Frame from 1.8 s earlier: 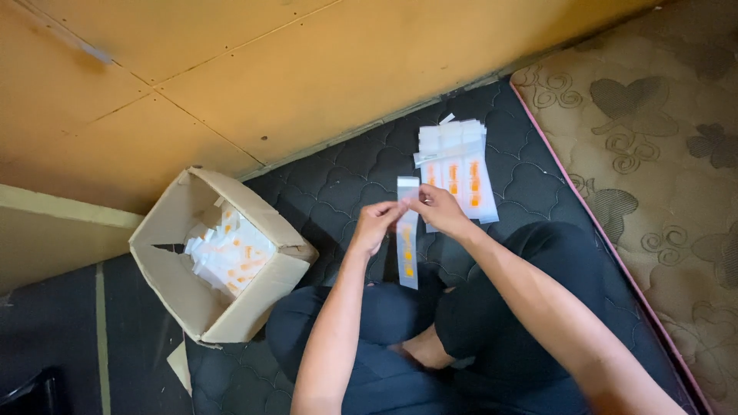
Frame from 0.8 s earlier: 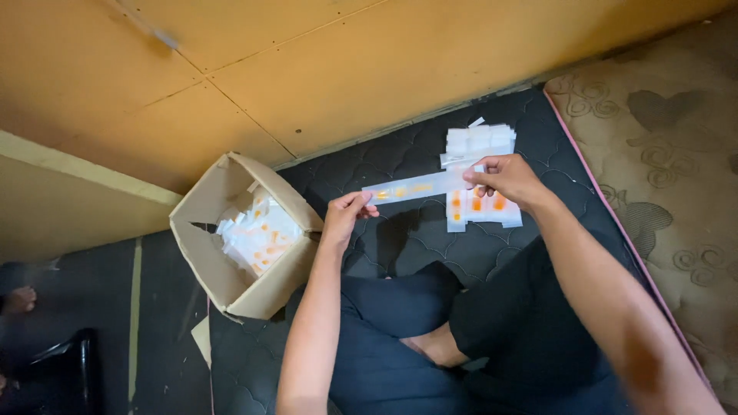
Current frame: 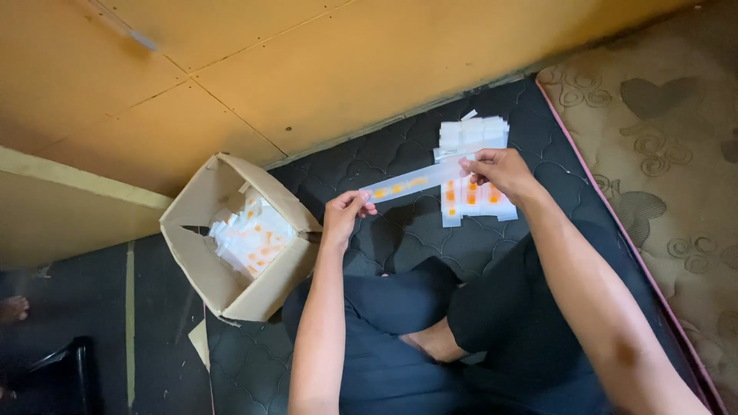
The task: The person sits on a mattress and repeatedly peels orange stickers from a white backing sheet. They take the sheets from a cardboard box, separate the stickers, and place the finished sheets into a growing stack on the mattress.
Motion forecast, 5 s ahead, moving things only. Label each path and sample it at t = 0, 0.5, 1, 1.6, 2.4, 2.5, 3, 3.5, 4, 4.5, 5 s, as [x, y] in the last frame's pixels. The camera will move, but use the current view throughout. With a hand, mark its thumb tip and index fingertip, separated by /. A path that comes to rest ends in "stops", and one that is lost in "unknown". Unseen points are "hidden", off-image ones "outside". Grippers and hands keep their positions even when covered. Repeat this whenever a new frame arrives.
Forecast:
translucent plastic strip with orange print: [416, 180] [418, 178] [416, 178] [417, 177] [425, 202] [435, 204] [443, 203] [444, 210] [432, 210] [429, 207] [415, 177]
left hand: [367, 195]/[371, 193] [365, 192]/[369, 191] [364, 192]/[367, 191] [363, 190]/[366, 187] [417, 152]/[417, 146] [430, 158]/[429, 152] [449, 228]/[447, 220] [453, 237]/[451, 231] [444, 234]/[442, 228] [443, 236]/[440, 228] [389, 208]/[385, 209]
right hand: [468, 169]/[467, 168] [466, 168]/[467, 169] [465, 168]/[466, 169] [467, 169]/[467, 169] [430, 206]/[429, 198] [432, 193]/[433, 189] [443, 180]/[446, 181] [441, 179]/[444, 181] [414, 156]/[413, 155] [418, 152]/[416, 151] [461, 138]/[461, 130]

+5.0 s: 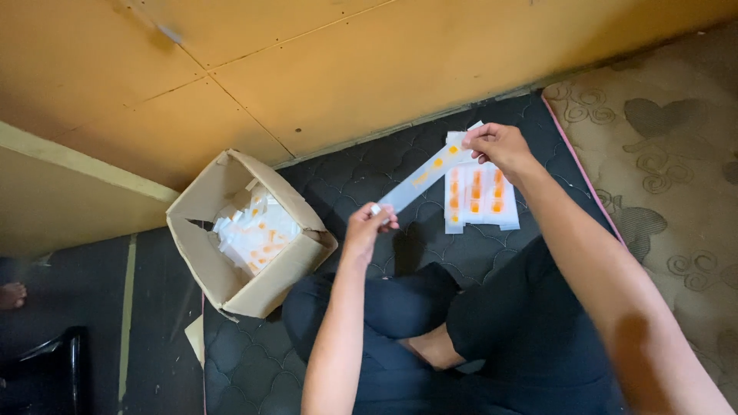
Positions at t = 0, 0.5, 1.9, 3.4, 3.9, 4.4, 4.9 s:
left hand: [393, 210]/[389, 211] [370, 195]/[371, 198] [371, 199]/[373, 201] [355, 198]/[365, 187] [369, 195]/[359, 177] [364, 192]/[364, 187] [363, 193]/[364, 188]
right hand: [467, 145]/[467, 138] [475, 178]/[472, 171] [473, 178]/[470, 173] [470, 168]/[467, 165] [470, 176]/[470, 151] [469, 176]/[468, 168] [472, 179]/[469, 170]

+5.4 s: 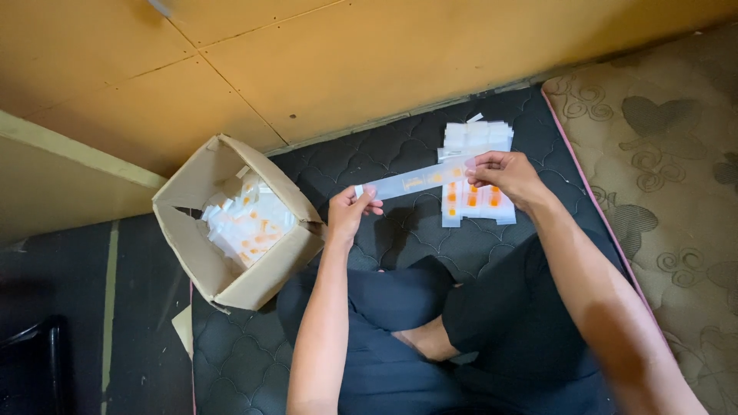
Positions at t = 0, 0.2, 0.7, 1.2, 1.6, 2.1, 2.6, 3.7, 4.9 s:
left hand: [372, 191]/[374, 188] [375, 191]/[376, 190] [375, 193]/[380, 192] [380, 193]/[383, 190] [373, 190]/[376, 189] [370, 190]/[372, 189] [365, 191]/[365, 189] [359, 188]/[355, 173] [369, 193]/[369, 187]
right hand: [474, 175]/[471, 167] [475, 172]/[470, 166] [388, 196]/[382, 203] [425, 180]/[423, 194] [450, 169]/[447, 179] [464, 165]/[459, 167] [461, 170]/[459, 167] [461, 181]/[460, 168] [466, 178]/[464, 170]

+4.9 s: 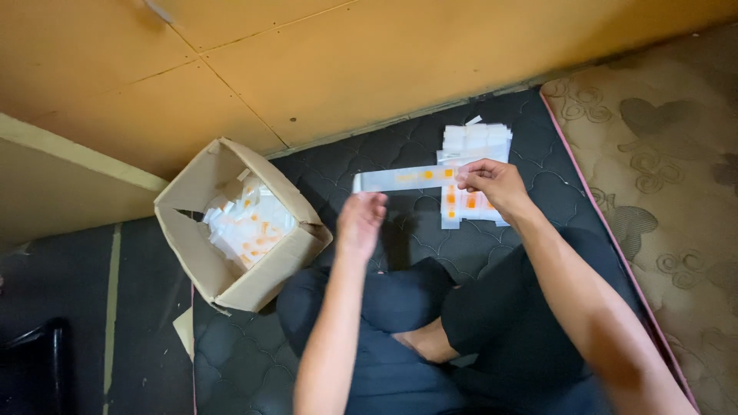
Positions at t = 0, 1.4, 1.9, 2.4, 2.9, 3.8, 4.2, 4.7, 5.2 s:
translucent plastic strip with orange print: [407, 179] [408, 189] [407, 194] [407, 193] [409, 204] [401, 184] [410, 190] stops
left hand: [367, 194]/[367, 189] [366, 189]/[378, 190] [371, 197]/[379, 211] [372, 199]/[379, 210] [382, 203]/[388, 217] [426, 227]/[429, 227] [421, 243]/[421, 245] [419, 245]/[416, 248] [417, 245]/[415, 250]
right hand: [462, 180]/[460, 171] [464, 182]/[463, 173] [465, 183]/[463, 177] [466, 182]/[464, 176] [439, 188]/[439, 169] [386, 168]/[384, 167] [398, 158]/[399, 158] [399, 151]/[399, 148] [399, 149]/[399, 148]

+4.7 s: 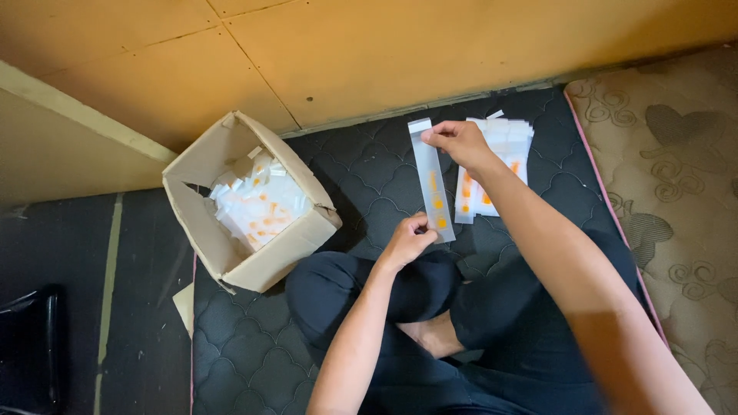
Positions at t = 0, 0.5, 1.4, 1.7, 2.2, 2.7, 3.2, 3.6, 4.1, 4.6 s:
translucent plastic strip with orange print: [431, 181] [431, 181] [440, 184] [442, 193] [430, 189] [434, 205] [437, 210] stops
left hand: [437, 237]/[434, 240] [437, 236]/[434, 241] [443, 234]/[442, 235] [444, 223]/[447, 204] [414, 150]/[417, 148] [431, 149]/[429, 158] stops
right hand: [425, 139]/[425, 136] [425, 136]/[424, 136] [435, 141]/[444, 120] [442, 168]/[439, 168] [442, 220]/[442, 219] [438, 244]/[443, 251] [445, 247]/[450, 257] stops

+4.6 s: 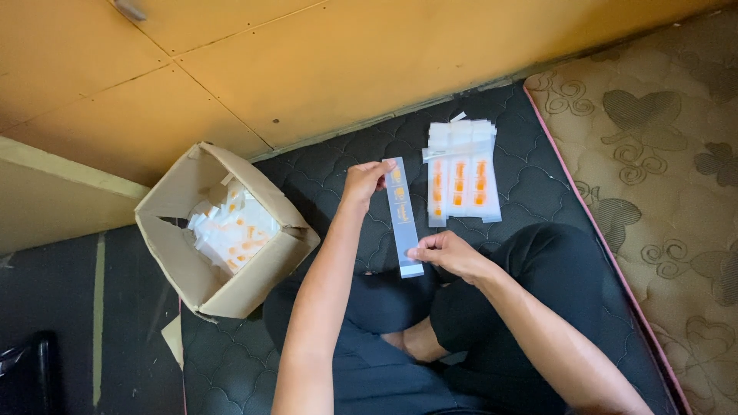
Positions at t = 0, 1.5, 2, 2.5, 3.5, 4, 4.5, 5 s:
translucent plastic strip with orange print: [402, 217] [399, 201] [402, 186] [402, 190] [405, 188] [402, 188] [403, 190] [401, 196]
left hand: [393, 163]/[392, 171] [352, 179]/[354, 182] [352, 205]/[354, 201] [354, 205]/[356, 202] [352, 206]/[355, 199] [352, 204]/[358, 195] [355, 204]/[357, 197] [350, 207]/[355, 204]
right hand: [413, 253]/[418, 264] [434, 218]/[433, 218] [450, 174]/[452, 175] [448, 177]/[457, 186] [457, 182]/[469, 160] [451, 186]/[447, 175] [448, 186]/[450, 179] [451, 187]/[450, 182]

